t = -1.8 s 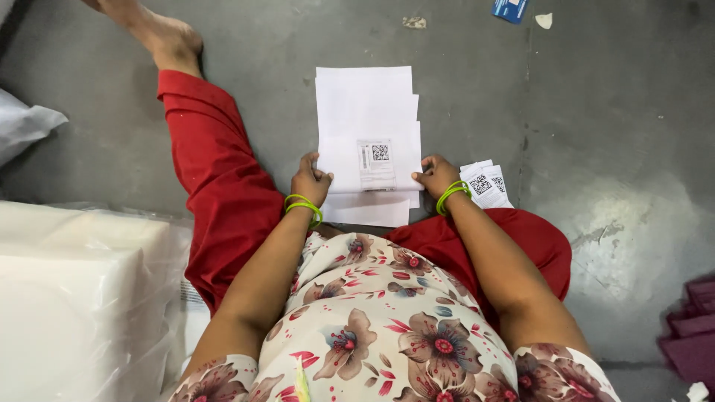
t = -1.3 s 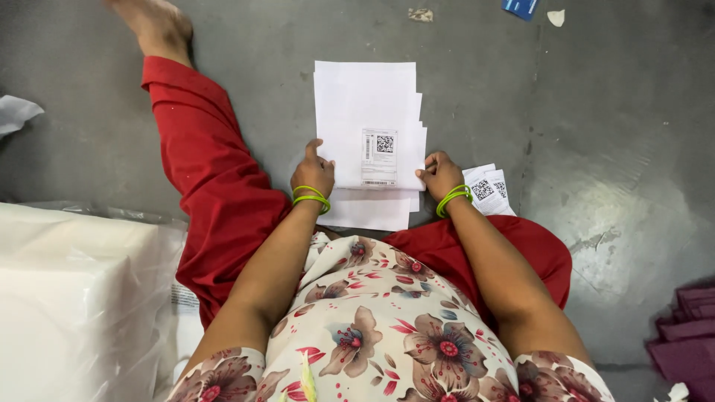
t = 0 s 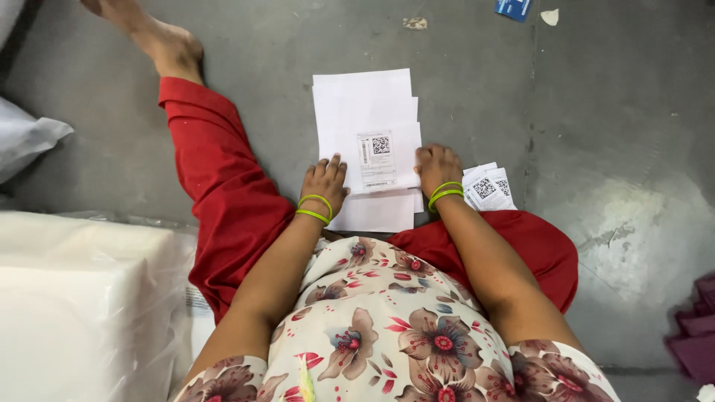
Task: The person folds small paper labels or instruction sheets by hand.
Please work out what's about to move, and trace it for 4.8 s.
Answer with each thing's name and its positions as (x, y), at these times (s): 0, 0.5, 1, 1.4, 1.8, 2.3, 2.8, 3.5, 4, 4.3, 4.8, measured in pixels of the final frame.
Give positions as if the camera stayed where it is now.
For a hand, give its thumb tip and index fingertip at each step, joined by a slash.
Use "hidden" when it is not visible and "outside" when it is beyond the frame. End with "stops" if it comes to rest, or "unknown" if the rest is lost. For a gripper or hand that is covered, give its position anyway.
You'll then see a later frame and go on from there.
white paper sheet with QR label: (372, 159) (373, 159) (371, 155) (379, 151) (380, 167) (379, 167) (384, 165) (379, 164) (378, 157) (382, 129) (386, 155)
left hand: (342, 187)/(343, 162) (343, 195)/(341, 164) (343, 187)/(342, 179) (339, 186)/(344, 165) (361, 201)/(363, 182) (354, 209)/(361, 196) (356, 191)/(341, 162) (351, 196)/(355, 182) (352, 190)/(348, 189) (356, 168)/(355, 161) (371, 187)/(359, 177)
right hand: (418, 167)/(420, 153) (369, 217)/(360, 199) (427, 204)/(424, 179) (422, 183)/(424, 150) (393, 201)/(380, 180) (409, 199)/(398, 186) (412, 183)/(425, 157) (370, 229)/(362, 199) (405, 214)/(414, 191) (397, 193)/(399, 189) (409, 176)/(405, 173)

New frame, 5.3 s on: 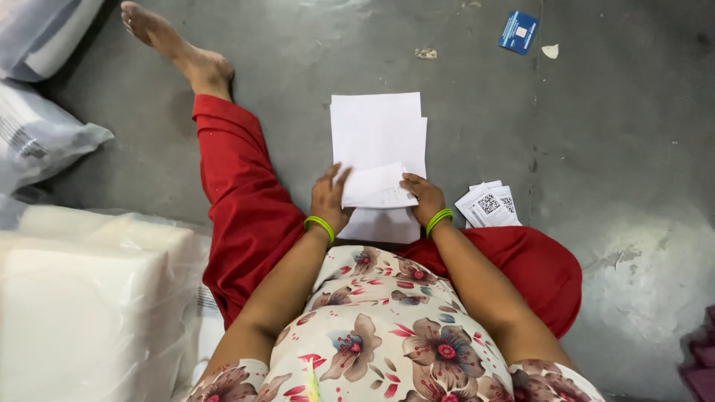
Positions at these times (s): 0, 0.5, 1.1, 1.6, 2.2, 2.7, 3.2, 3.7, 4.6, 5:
white paper sheet with QR label: (379, 186) (369, 188) (357, 178) (359, 177) (366, 178) (363, 179) (365, 190) (372, 208) (479, 189) (484, 206)
left hand: (348, 205)/(349, 168) (348, 205)/(354, 194) (359, 193)/(341, 166) (359, 196)/(344, 161) (344, 197)/(355, 189) (347, 204)/(349, 191) (347, 204)/(349, 201) (354, 205)/(357, 200) (354, 218)/(354, 208) (355, 221)/(362, 198)
right hand: (408, 195)/(400, 182) (410, 195)/(406, 187) (402, 185)/(409, 184) (402, 191)/(407, 193) (404, 189)/(411, 180) (371, 225)/(361, 202) (411, 205)/(405, 190) (399, 206)/(393, 204) (515, 202)/(519, 198) (443, 195)/(437, 191)

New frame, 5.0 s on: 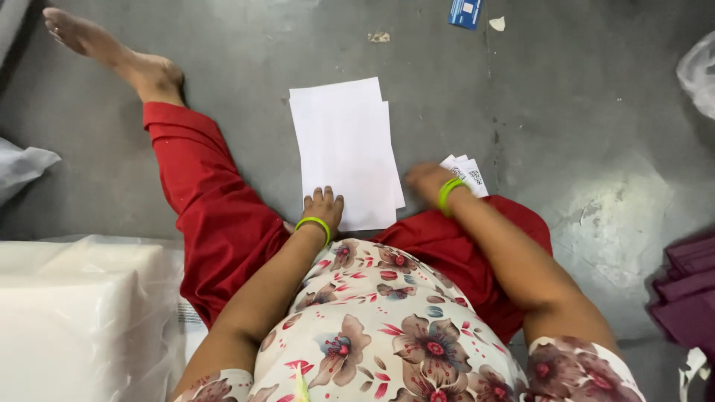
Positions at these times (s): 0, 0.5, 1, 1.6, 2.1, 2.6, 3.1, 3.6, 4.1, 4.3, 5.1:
white paper sheet with QR label: (350, 164) (349, 167) (360, 177) (351, 172) (355, 174) (355, 175) (355, 178) (356, 173) (351, 170) (351, 173) (342, 177)
left hand: (333, 223)/(338, 198) (336, 226)/(329, 192) (322, 183)/(324, 180) (316, 195)/(301, 177) (318, 191)/(296, 171) (317, 189)/(300, 168) (329, 210)/(325, 179) (327, 209)/(325, 178) (328, 204)/(327, 188) (326, 201)/(326, 195) (343, 206)/(350, 185)
right hand: (420, 188)/(413, 185) (397, 187)/(392, 184) (399, 186)/(398, 177) (394, 185)/(401, 169) (402, 181)/(413, 175) (403, 177)/(413, 173) (402, 178)/(404, 172) (344, 230)/(333, 211) (391, 216)/(407, 185) (394, 214)/(402, 187) (383, 211)/(376, 188)

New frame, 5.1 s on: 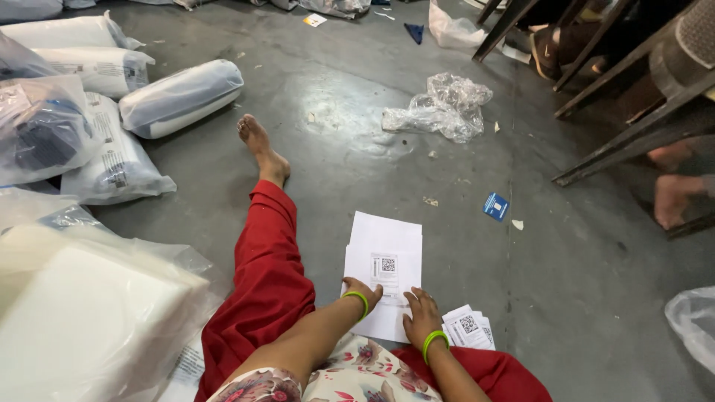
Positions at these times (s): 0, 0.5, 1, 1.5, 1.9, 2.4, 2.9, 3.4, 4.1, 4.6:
white paper sheet with QR label: (383, 271) (388, 266) (388, 280) (386, 288) (389, 284) (391, 283) (388, 280) (383, 276) (396, 262) (390, 289)
left hand: (369, 302)/(380, 287) (370, 287)/(378, 273) (367, 300)/(368, 279) (365, 330)/(373, 311) (362, 303)/(358, 299) (363, 299)/(367, 278) (361, 305)/(364, 294) (363, 303)/(365, 294) (379, 290)/(379, 289) (366, 286)/(350, 256)
right hand: (406, 315)/(406, 292) (410, 312)/(410, 287) (399, 310)/(392, 287) (410, 323)/(399, 309) (413, 306)/(423, 291) (414, 307)/(427, 287) (372, 338)/(370, 310) (402, 333)/(416, 300) (406, 300)/(401, 300) (420, 299)/(417, 291)

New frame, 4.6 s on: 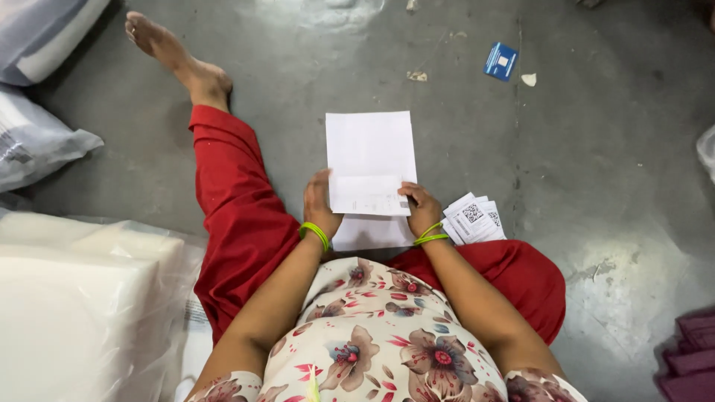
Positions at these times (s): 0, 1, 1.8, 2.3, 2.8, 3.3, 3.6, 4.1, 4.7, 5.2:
white paper sheet with QR label: (371, 195) (367, 199) (368, 199) (369, 198) (372, 195) (466, 204) (463, 215) (470, 223) stops
white paper sheet with QR label: (370, 151) (370, 151) (370, 151) (370, 151) (370, 151) (370, 151) (370, 151) (370, 151) (409, 168) (419, 179)
left hand: (344, 198)/(319, 171) (345, 210)/(328, 182) (339, 210)/(348, 198) (343, 211)/(341, 202) (348, 214)/(351, 210) (346, 217)/(346, 218) (357, 243)/(359, 222) (358, 237)/(358, 220) (363, 243)/(359, 220) (363, 244)/(363, 208)
right hand: (406, 199)/(401, 191) (395, 202)/(401, 203) (354, 251)/(346, 222) (394, 238)/(401, 203) (396, 210)/(388, 207) (494, 206)/(493, 200) (489, 207)/(489, 200) (428, 216)/(421, 206) (417, 212)/(409, 206) (401, 190)/(402, 186)

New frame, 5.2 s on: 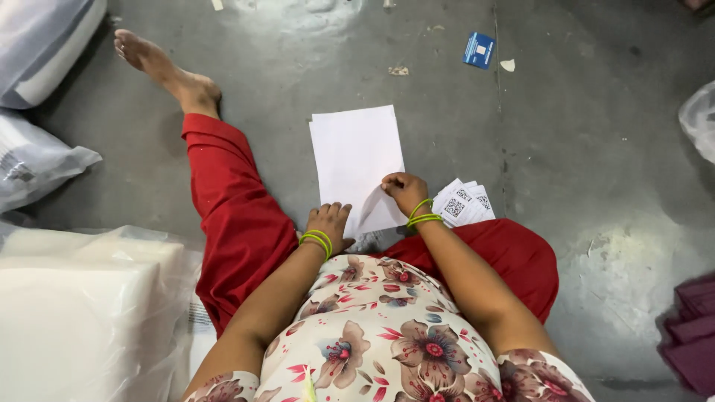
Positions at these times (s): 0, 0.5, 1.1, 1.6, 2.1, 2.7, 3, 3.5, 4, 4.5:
white paper sheet with QR label: (360, 176) (355, 187) (351, 198) (356, 191) (354, 189) (345, 198) (351, 199) (345, 187) stops
left hand: (350, 243)/(348, 207) (327, 203)/(322, 198) (324, 199)/(295, 181) (324, 206)/(301, 185) (323, 203)/(302, 181) (332, 218)/(334, 188) (328, 218)/(336, 196) (330, 196)/(330, 194) (319, 210)/(320, 209) (329, 223)/(321, 202)
right hand: (384, 186)/(385, 182) (394, 197)/(398, 188) (395, 209)/(412, 214) (397, 202)/(410, 192) (398, 200)/(411, 188) (384, 194)/(385, 184) (344, 245)/(331, 230) (351, 239)/(342, 221) (397, 236)/(399, 216) (392, 200)/(400, 196)

